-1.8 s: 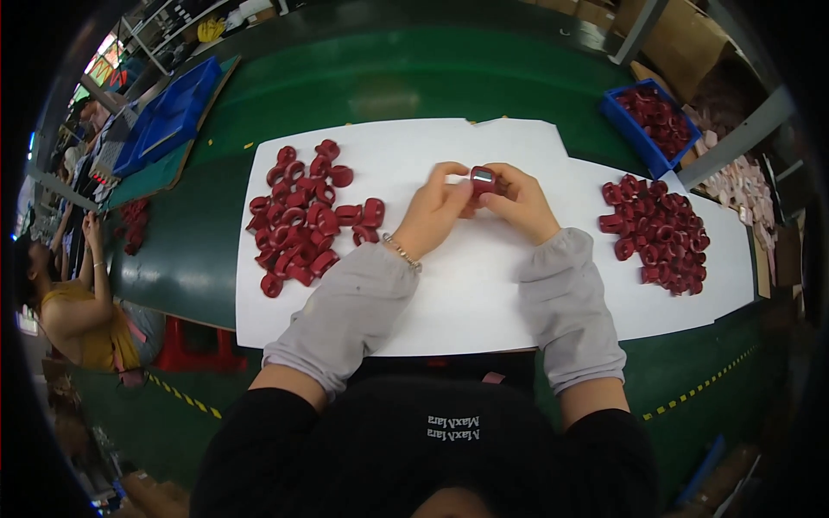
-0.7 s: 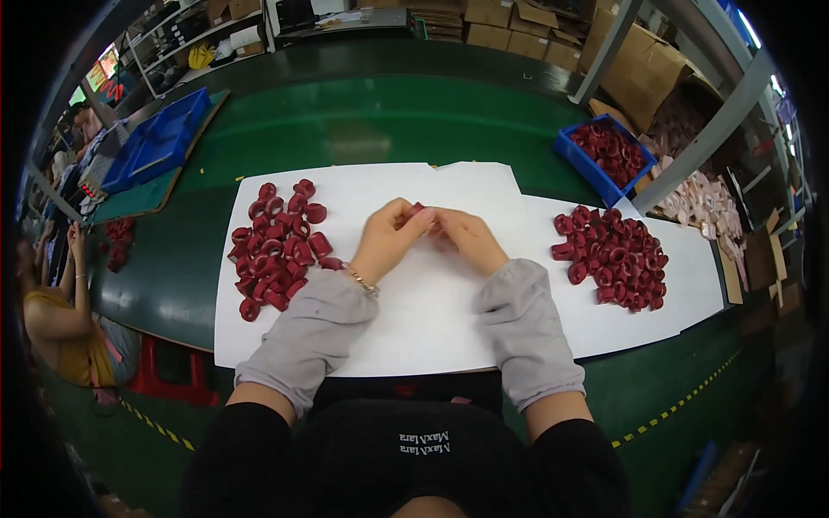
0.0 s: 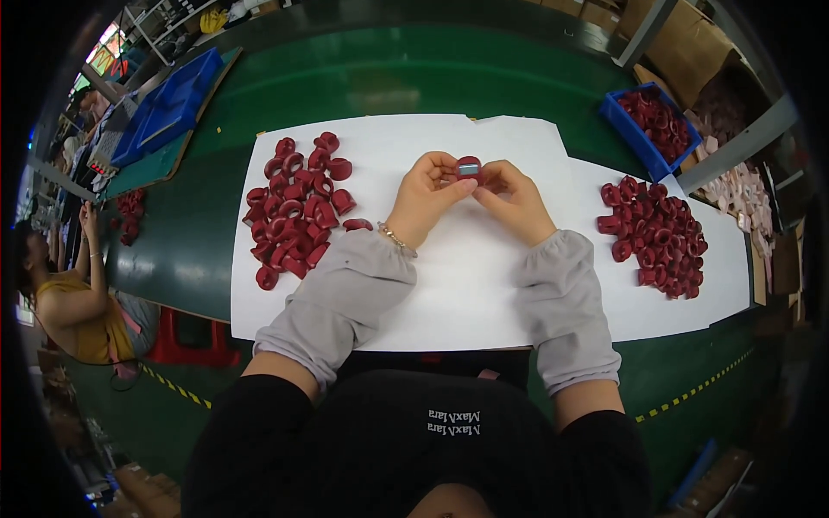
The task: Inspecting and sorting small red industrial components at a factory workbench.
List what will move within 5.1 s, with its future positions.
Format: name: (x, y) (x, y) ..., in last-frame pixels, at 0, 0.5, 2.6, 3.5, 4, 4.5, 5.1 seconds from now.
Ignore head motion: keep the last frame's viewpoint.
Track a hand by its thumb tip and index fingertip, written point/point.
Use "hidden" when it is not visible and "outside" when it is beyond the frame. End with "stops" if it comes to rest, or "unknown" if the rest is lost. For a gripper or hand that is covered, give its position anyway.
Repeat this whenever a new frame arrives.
red ring-shaped component with display: (468, 170) (478, 172) (482, 176) (482, 176) (484, 174) hidden hidden
left hand: (467, 180)/(456, 159) (470, 185)/(479, 178) (469, 184)/(482, 180) (471, 185)/(485, 182) (472, 183)/(487, 179) (464, 180)/(473, 177) (350, 173)/(350, 160)
right hand: (479, 193)/(479, 178) (486, 188)/(477, 161) (486, 195)/(478, 169) (480, 195)/(479, 167) (481, 193)/(481, 167) (593, 109)/(581, 107) (475, 161)/(471, 146)

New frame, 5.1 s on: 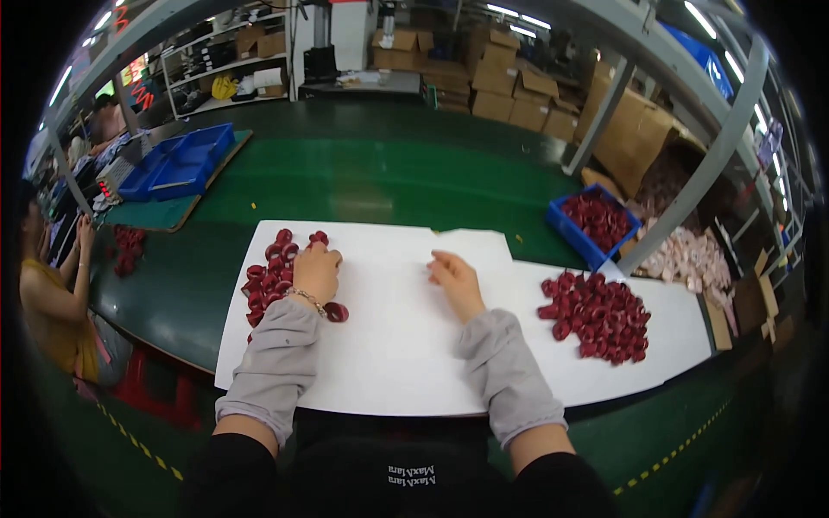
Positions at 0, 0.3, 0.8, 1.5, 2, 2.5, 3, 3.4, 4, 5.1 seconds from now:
red ring-shaped component with display: (335, 259) (418, 261) (431, 265) (427, 263) (418, 259) (431, 269) (432, 263) stops
left hand: (335, 268)/(336, 257) (419, 262)/(417, 254) (428, 275)/(438, 270) (431, 266)/(439, 271) (430, 258)/(438, 266) (435, 260)/(439, 262) (440, 271)/(445, 258) (432, 276)/(435, 274) (424, 264)/(424, 261) (433, 275)/(441, 265)
right hand: (436, 266)/(434, 253) (431, 280)/(430, 258) (435, 281)/(433, 255) (538, 225)/(535, 223) (441, 267)/(439, 247) (443, 274)/(443, 258) (438, 279)/(439, 268) (440, 277)/(439, 261) (440, 276)/(438, 264) (441, 278)/(440, 253)

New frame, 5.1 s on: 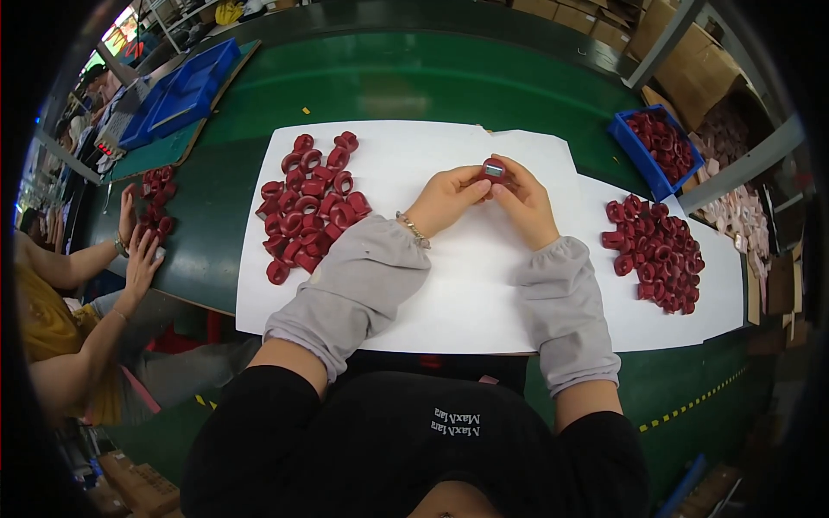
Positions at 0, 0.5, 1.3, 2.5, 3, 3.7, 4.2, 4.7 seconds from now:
blue bin of red components: (657, 149) (657, 149) (657, 149) (657, 149) (672, 155) (654, 137) (648, 130) (595, 134)
left hand: (486, 184)/(495, 172) (487, 183)/(497, 176) (485, 183)/(495, 176) (479, 187)/(486, 179) (474, 193)/(477, 184) (479, 195)/(484, 186) stops
right hand: (496, 188)/(494, 157) (498, 188)/(496, 162) (494, 192)/(494, 164) (527, 162)/(536, 140) (633, 149)/(624, 152) (658, 144)/(649, 142) (672, 177)/(660, 173) (651, 168)/(572, 183)

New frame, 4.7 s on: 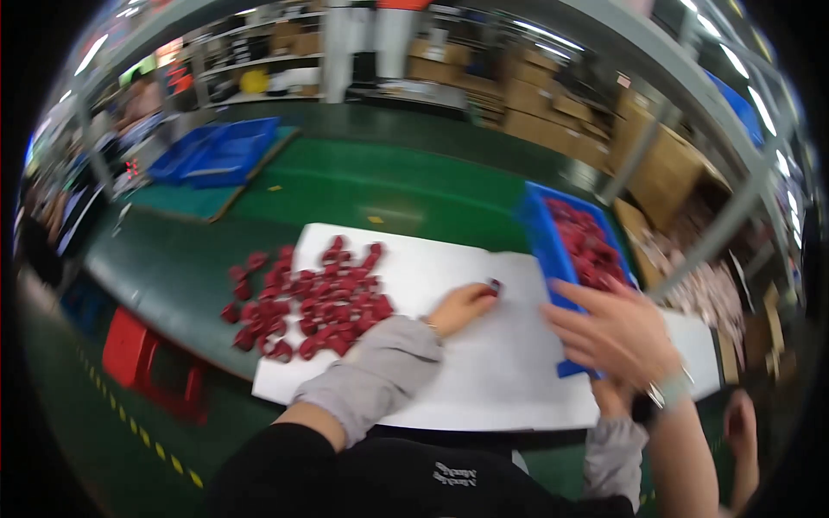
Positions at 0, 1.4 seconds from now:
blue bin of red components: (579, 259) (759, 354)
right hand: (615, 275)/(564, 290) (760, 430)/(761, 416)

